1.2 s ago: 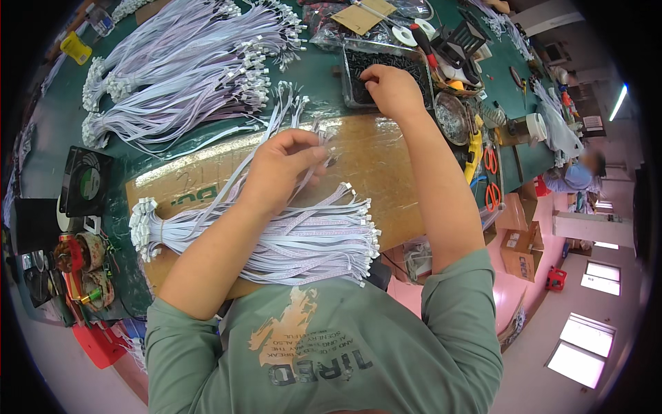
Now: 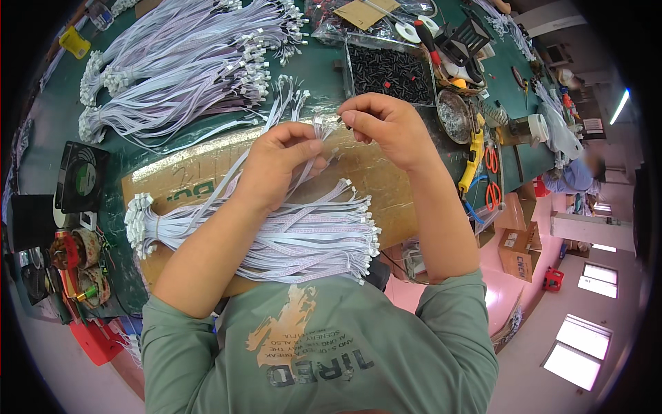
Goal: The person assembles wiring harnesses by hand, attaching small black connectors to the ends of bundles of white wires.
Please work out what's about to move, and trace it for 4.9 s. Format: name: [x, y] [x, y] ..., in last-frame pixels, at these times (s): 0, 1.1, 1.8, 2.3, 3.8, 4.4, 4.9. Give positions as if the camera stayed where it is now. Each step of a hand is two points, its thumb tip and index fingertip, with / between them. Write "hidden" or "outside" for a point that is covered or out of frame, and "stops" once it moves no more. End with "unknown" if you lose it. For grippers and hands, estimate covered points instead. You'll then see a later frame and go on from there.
small bunch of white wires: [320, 132] [321, 132] [322, 133] [320, 134] [332, 150] stops
left hand: [317, 142]/[316, 138] [317, 145]/[317, 139] [320, 147]/[318, 136] [318, 150]/[314, 134] [332, 167]/[337, 157] [328, 163]/[331, 156] [323, 155]/[326, 148]
right hand: [347, 117]/[341, 114] [335, 123]/[330, 95] [333, 136]/[323, 108] [327, 137]/[322, 112] [368, 101]/[361, 94] [359, 134]/[353, 123] [353, 140]/[348, 127]

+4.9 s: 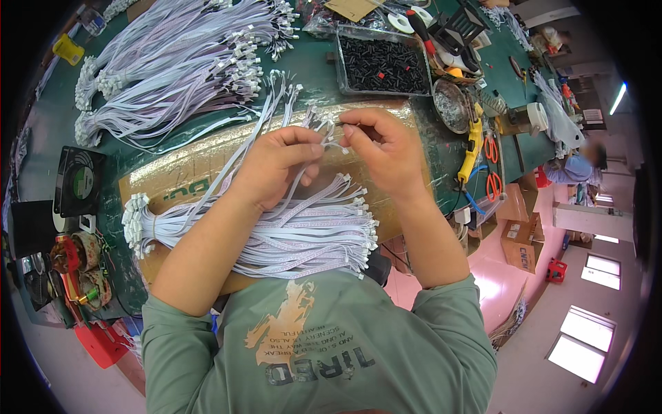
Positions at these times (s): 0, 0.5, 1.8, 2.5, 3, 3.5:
small black connector sleeve: [340, 124] [341, 133] [343, 126] [332, 131] stops
left hand: [317, 148]/[321, 141] [319, 151]/[323, 144] [322, 152]/[322, 145] [324, 146]/[328, 132] [325, 150]/[325, 154] [320, 142]/[329, 141]

